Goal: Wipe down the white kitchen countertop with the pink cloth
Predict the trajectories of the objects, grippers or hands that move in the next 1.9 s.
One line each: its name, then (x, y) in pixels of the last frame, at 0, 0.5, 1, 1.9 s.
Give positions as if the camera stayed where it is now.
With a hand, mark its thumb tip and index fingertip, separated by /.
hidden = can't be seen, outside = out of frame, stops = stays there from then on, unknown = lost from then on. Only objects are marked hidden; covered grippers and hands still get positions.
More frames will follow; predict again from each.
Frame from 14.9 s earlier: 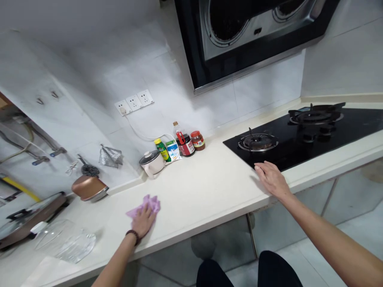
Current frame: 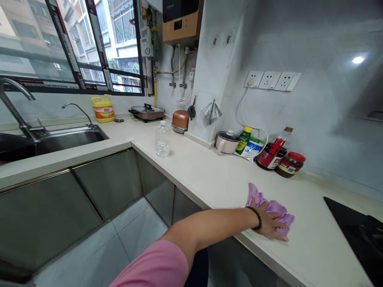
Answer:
pink cloth: (269, 210) (198, 159) (203, 165) (298, 243)
left hand: (287, 242)/(287, 228) (211, 168)/(213, 164) (218, 176)/(216, 170) (234, 188)/(234, 179)

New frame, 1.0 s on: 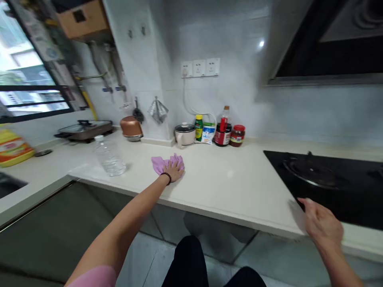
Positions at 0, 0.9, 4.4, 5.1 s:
pink cloth: (168, 165) (254, 195) (260, 183) (262, 191)
left hand: (184, 170)/(182, 164) (197, 175)/(196, 167) (170, 177)/(172, 175) (171, 176)/(172, 175)

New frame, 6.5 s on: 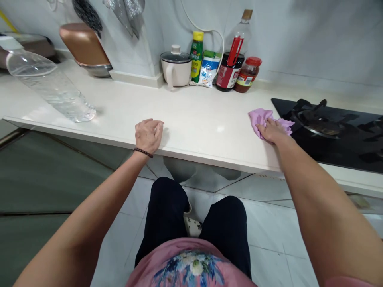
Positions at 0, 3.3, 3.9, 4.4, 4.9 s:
pink cloth: (269, 124) (168, 103) (161, 102) (179, 112) (267, 132)
clear plastic bottle: (53, 85) (53, 85) (54, 90) (49, 77) (87, 79)
left hand: (161, 124)/(164, 125) (154, 100)/(157, 107) (81, 107)/(58, 101) (77, 91)/(43, 88) (100, 94)/(75, 79)
right hand: (258, 122)/(265, 118) (157, 112)/(159, 104) (152, 108)/(155, 100) (171, 119)/(174, 112) (253, 134)/(257, 129)

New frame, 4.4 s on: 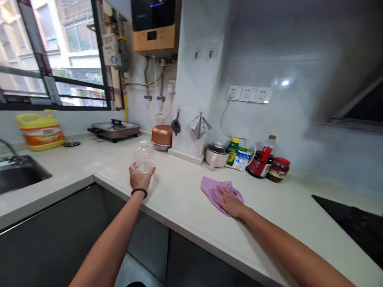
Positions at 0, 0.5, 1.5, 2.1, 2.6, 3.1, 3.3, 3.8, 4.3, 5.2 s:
pink cloth: (221, 194) (330, 242) (329, 243) (330, 242) (328, 241) (306, 218) (250, 196) (232, 189) (217, 182) (220, 181)
clear plastic bottle: (144, 157) (163, 160) (204, 173) (240, 193) (237, 175) (168, 164) (168, 167) (172, 166) (166, 163) (166, 163)
left hand: (153, 167)/(135, 163) (167, 171)/(157, 160) (199, 177)/(202, 167) (231, 196)/(236, 184) (234, 186)/(228, 169) (176, 170)/(162, 165) (176, 171)/(159, 164) (177, 175)/(162, 161) (169, 175)/(156, 161) (185, 183)/(188, 172)
right hand: (215, 201)/(214, 191) (313, 242)/(312, 232) (311, 238)/(309, 227) (312, 238)/(309, 227) (312, 238)/(308, 226) (279, 207)/(287, 203) (232, 194)/(236, 187) unknown

